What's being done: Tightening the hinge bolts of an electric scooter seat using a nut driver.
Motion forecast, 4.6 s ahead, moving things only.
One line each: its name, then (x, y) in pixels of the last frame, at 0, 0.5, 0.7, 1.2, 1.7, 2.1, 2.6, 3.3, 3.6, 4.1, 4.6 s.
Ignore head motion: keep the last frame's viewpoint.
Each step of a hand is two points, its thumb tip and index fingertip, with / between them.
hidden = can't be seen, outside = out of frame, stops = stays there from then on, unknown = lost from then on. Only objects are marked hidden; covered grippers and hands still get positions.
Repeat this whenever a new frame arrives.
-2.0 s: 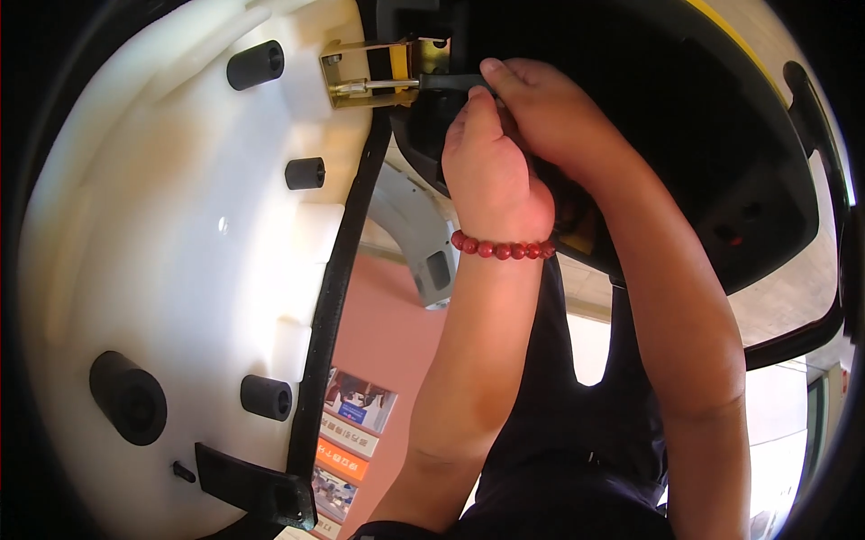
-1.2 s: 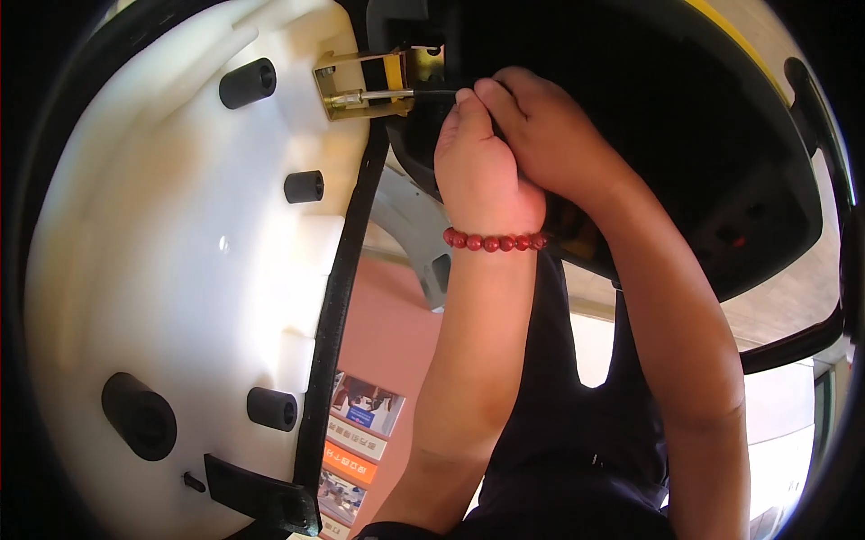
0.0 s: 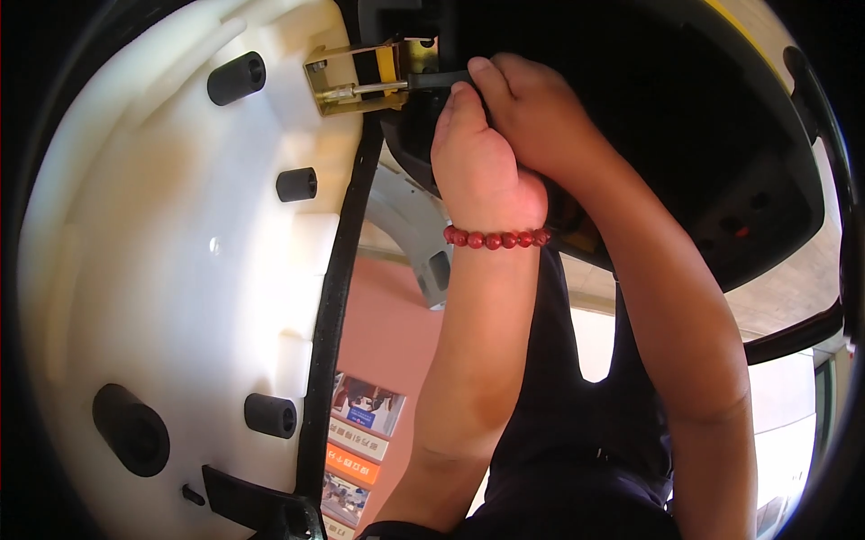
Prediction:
nut driver with black handle: (418, 82) (425, 80) (420, 80) (420, 74) (558, 152) (571, 359) (523, 297) (511, 105) (510, 107) (521, 286) (478, 462)
left hand: (455, 89)/(479, 75) (461, 85)/(485, 69) (455, 86)/(479, 73) (458, 77)/(481, 65) (509, 245)/(509, 207) (418, 376)/(443, 331) (495, 298)/(498, 287) (529, 259)/(523, 247) (538, 256)/(532, 243) (516, 286)/(525, 277) (485, 417)/(489, 413)
right hand: (473, 61)/(489, 92) (474, 59)/(486, 103) (475, 64)/(491, 94) (472, 50)/(478, 99) (628, 165)/(622, 214) (609, 365)/(615, 366) (527, 314)/(538, 301) (512, 111)/(512, 101) (517, 111)/(515, 105) (522, 296)/(527, 286) (484, 473)/(480, 452)

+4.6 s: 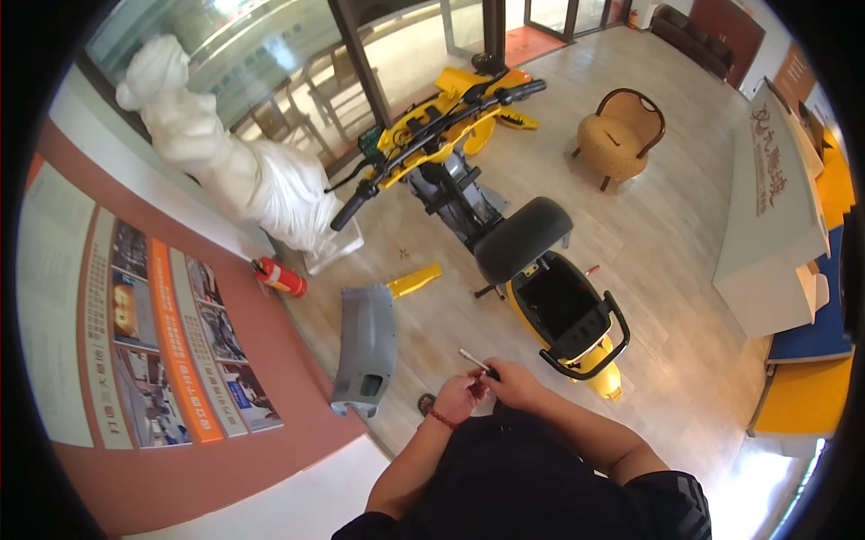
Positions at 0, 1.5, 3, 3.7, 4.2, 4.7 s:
nut driver with black handle: (487, 369) (507, 388) (542, 388) (571, 383) (576, 375) (582, 381)
small metal flange nut: hidden (448, 358) (480, 343) (506, 337) (515, 342) (522, 360)
left hand: (471, 378)/(478, 372) (444, 362)/(455, 356) (479, 348)/(491, 344) (514, 345)/(525, 335) (527, 342)/(540, 338) (539, 355)/(547, 355)
right hand: (485, 379)/(485, 369) (503, 402)/(502, 392) (551, 404)/(540, 380) (578, 399)/(569, 374) (585, 387)/(577, 367) (592, 394)/(583, 374)

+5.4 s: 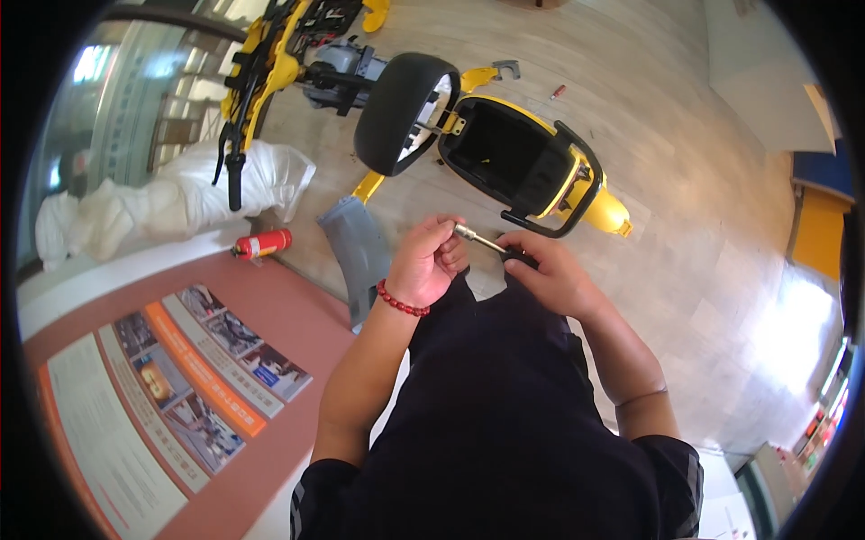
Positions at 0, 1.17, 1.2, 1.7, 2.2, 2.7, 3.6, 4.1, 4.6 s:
nut driver with black handle: (503, 251) (482, 171) (480, 168) (459, 143) (445, 136) stops
left hand: (448, 224)/(460, 223) (437, 152)/(450, 148) (435, 153)/(448, 148) (429, 160)/(439, 157) (438, 156)/(443, 155) (441, 146)/(448, 146) (435, 135)/(446, 131) stops
right hand: (512, 268)/(504, 246) (490, 180)/(487, 165) (487, 178)/(485, 163) (465, 152)/(463, 140) (452, 143)/(449, 133) (453, 143)/(449, 134) (462, 145)/(459, 136) (469, 147)/(466, 142) (464, 142)/(461, 148)

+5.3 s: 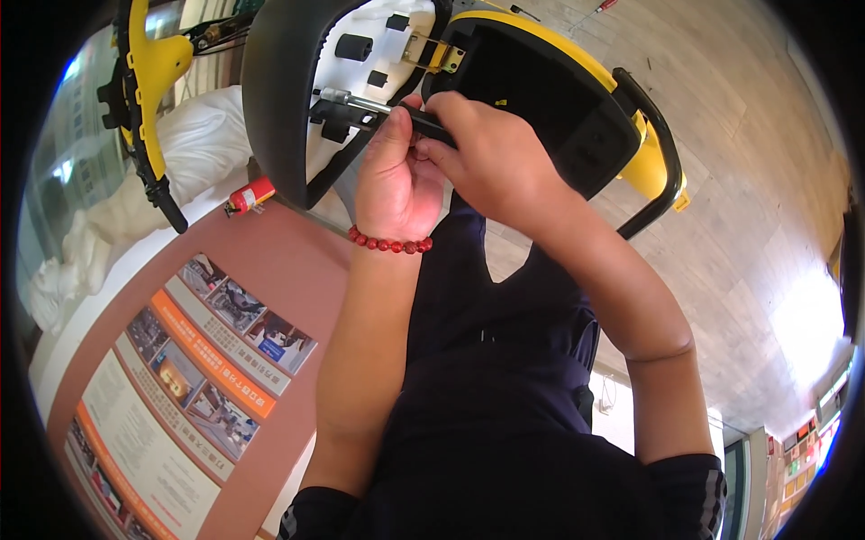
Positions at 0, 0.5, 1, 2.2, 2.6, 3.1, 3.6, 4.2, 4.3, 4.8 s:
left hand: (393, 106)/(417, 99) (381, 114)/(406, 104) (375, 109)/(406, 98) (378, 115)/(402, 98) (387, 109)/(410, 98) (371, 113)/(402, 95) (385, 113)/(409, 98) stops
right hand: (424, 139)/(441, 120) (410, 133)/(417, 128) (427, 114)/(419, 143) (427, 132)/(445, 116) (421, 138)/(440, 126) (433, 108)/(437, 143) (423, 113)/(424, 144) (428, 134)/(439, 115) stops

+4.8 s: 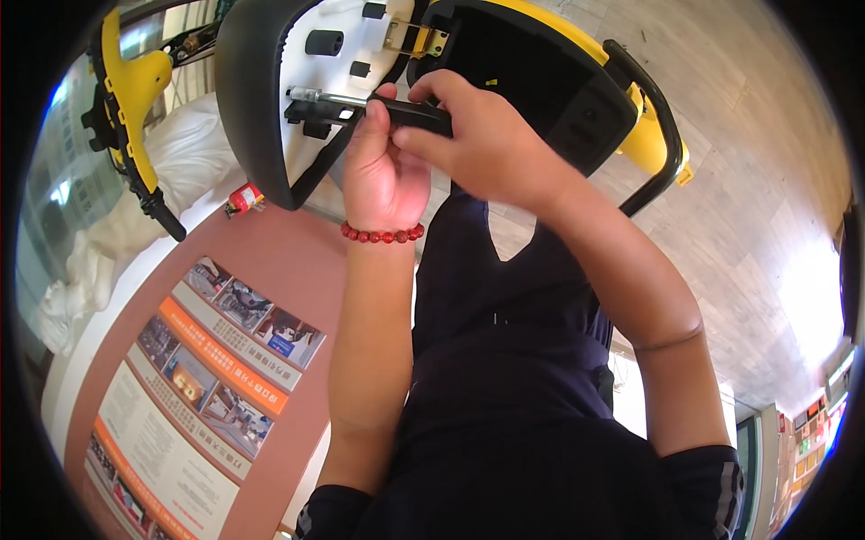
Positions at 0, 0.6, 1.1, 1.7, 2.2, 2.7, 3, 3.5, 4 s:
left hand: (368, 107)/(391, 91) (371, 111)/(404, 90) (361, 104)/(389, 84) (355, 107)/(382, 88) (360, 109)/(391, 92) (355, 117)/(390, 93) (345, 109)/(383, 89) (351, 113)/(387, 93) (355, 112)/(392, 94)
right hand: (412, 121)/(427, 108) (409, 101)/(404, 143) (412, 110)/(425, 116) (401, 95)/(400, 132) (398, 87)/(392, 119) (393, 106)/(393, 142) (387, 111)/(385, 129) (401, 78)/(392, 122) (387, 106)/(411, 127)

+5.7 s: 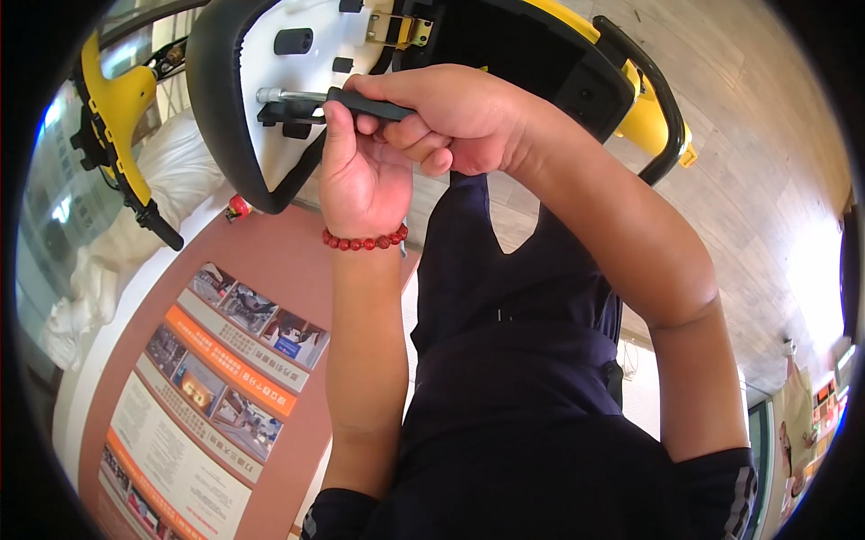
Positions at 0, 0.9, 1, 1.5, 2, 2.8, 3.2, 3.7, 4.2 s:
nut driver with black handle: (335, 97) (319, 110) (331, 109) (348, 104) (344, 105) (510, 168) (567, 305) (623, 520) (578, 501)
small metal flange nut: hidden hidden hidden hidden hidden hidden hidden outside (222, 534)
left hand: (322, 123)/(366, 101) (308, 130)/(351, 105) (318, 119)/(354, 98) (328, 121)/(363, 96) (330, 114)/(361, 95) (373, 168)/(373, 167) (270, 287)/(285, 259) unknown
right hand: (360, 92)/(376, 139) (346, 101)/(362, 142) (355, 109)/(373, 127) (360, 122)/(371, 147) (363, 121)/(386, 122) (524, 186)/(541, 180) (578, 358)/(592, 313) (614, 538)/(651, 493) (578, 521)/(618, 477)

